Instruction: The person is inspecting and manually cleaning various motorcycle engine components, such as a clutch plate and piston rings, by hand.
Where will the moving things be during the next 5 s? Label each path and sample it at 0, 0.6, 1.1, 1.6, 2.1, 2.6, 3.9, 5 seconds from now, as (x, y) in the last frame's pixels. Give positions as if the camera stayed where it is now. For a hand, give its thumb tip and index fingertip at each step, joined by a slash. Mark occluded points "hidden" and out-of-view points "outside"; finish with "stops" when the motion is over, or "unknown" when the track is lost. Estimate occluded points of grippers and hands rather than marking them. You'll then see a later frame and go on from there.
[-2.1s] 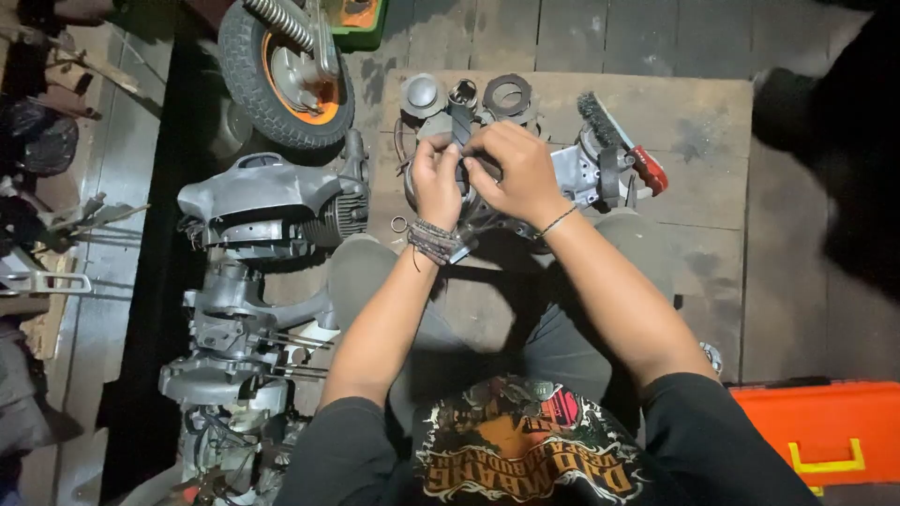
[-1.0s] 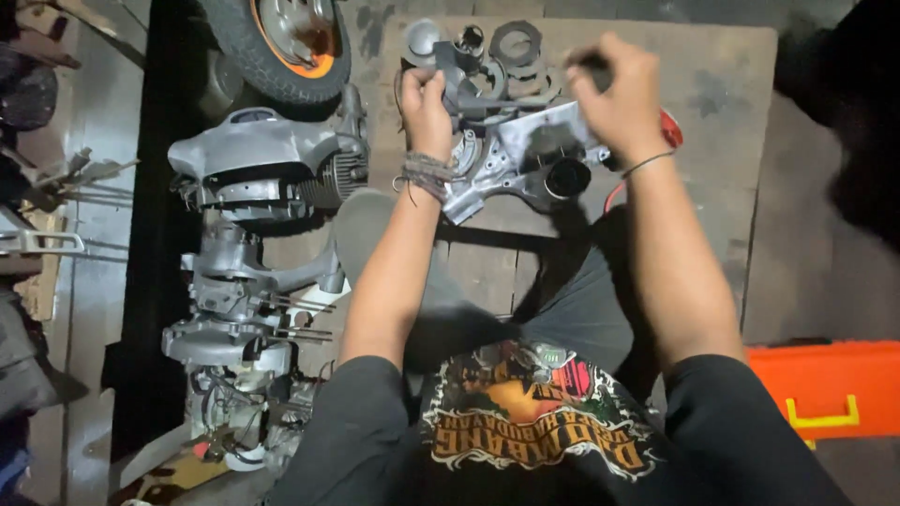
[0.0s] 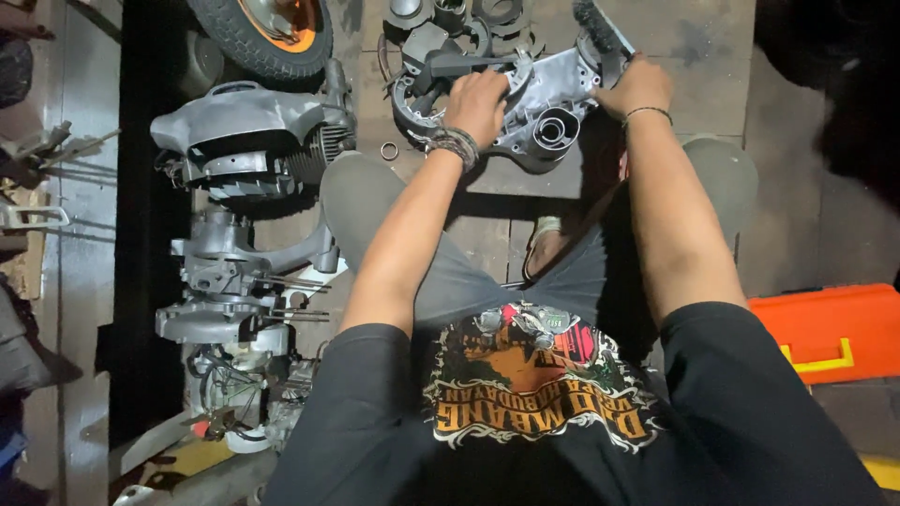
dark ring-shaped clutch plate: (498, 7) (498, 7) (498, 7) (498, 7) (493, 9) (499, 2) (417, 86) (437, 82)
small dark piece of sandpaper: hidden hidden hidden hidden hidden hidden (522, 40) (514, 78)
left hand: (497, 103)/(505, 87) (524, 104)/(534, 90) (525, 90)/(531, 72) (523, 80)/(521, 55) (514, 95)/(502, 82) (516, 96)/(505, 85) (372, 52)/(444, 47) (401, 54)/(461, 50)
right hand: (596, 91)/(638, 66) (609, 94)/(623, 77) (607, 85)/(633, 73) (557, 23)/(565, 10) (507, 33)/(510, 35) (522, 44)/(519, 30) (544, 15)/(518, 28) (485, 60)/(492, 65)

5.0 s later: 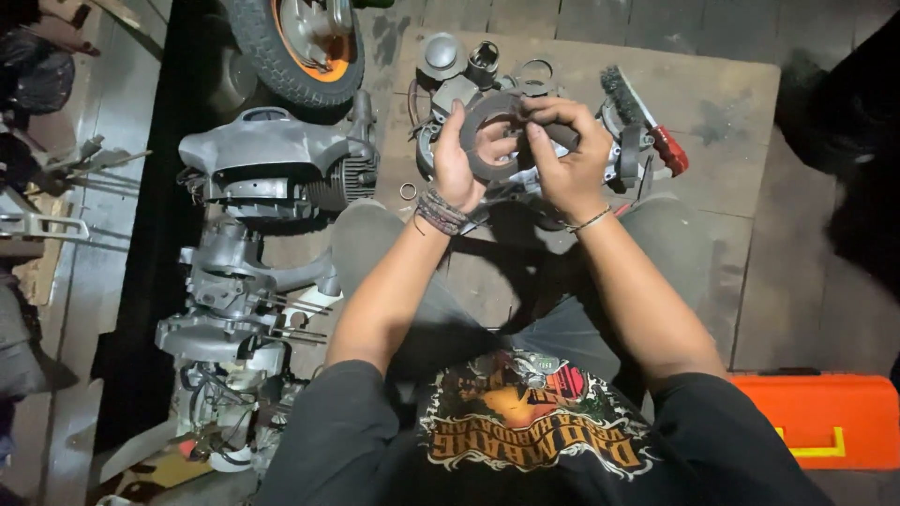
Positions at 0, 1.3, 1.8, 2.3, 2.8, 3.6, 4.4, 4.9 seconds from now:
dark ring-shaped clutch plate: (498, 135) (478, 135) (477, 133) (470, 132) (473, 131) stops
small dark piece of sandpaper: (557, 135) (502, 154) (496, 156) (505, 148) (499, 156) stops
left hand: (449, 101)/(503, 102) (429, 120)/(459, 91) (429, 122)/(453, 97) (432, 120)/(469, 87) (428, 122)/(451, 92) (419, 123)/(442, 93) stops
right hand: (532, 117)/(537, 121) (481, 134)/(478, 117) (473, 138)/(474, 125) (479, 138)/(485, 119) (473, 137)/(474, 121) stops

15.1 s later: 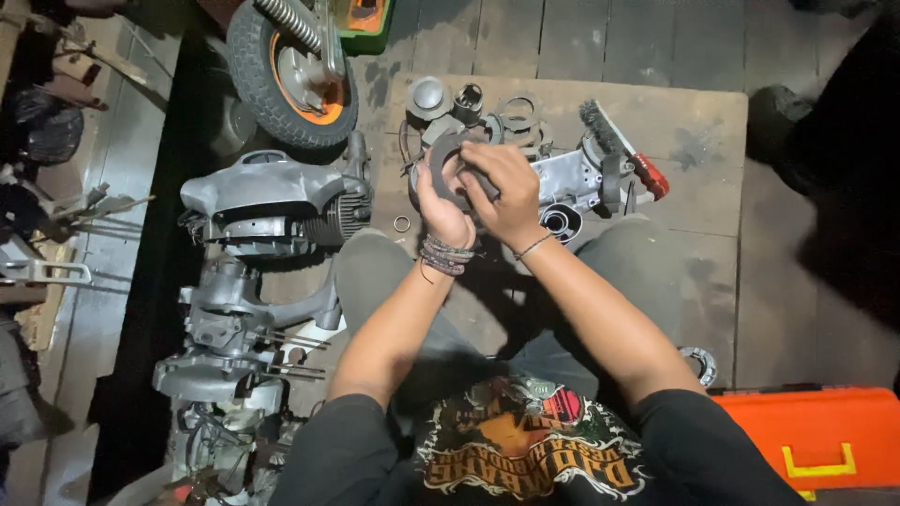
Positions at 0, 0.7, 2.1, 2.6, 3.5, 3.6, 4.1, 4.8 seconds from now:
left hand: (415, 166)/(431, 142) (424, 160)/(443, 134) (417, 153)/(454, 131) (416, 155)/(445, 133) stops

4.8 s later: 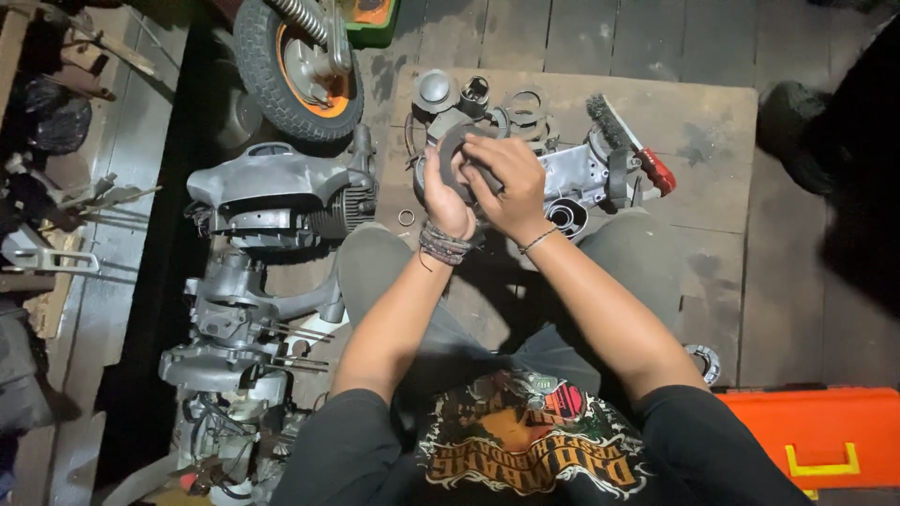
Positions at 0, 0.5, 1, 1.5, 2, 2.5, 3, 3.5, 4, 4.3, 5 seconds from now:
left hand: (422, 150)/(450, 128) (430, 155)/(454, 134) (424, 150)/(450, 132) (423, 162)/(450, 144) (426, 151)/(462, 132) (417, 153)/(453, 136) (421, 155)/(453, 139) (422, 155)/(461, 137) (407, 136)/(450, 132) (421, 143)/(459, 130) (432, 135)/(459, 138)

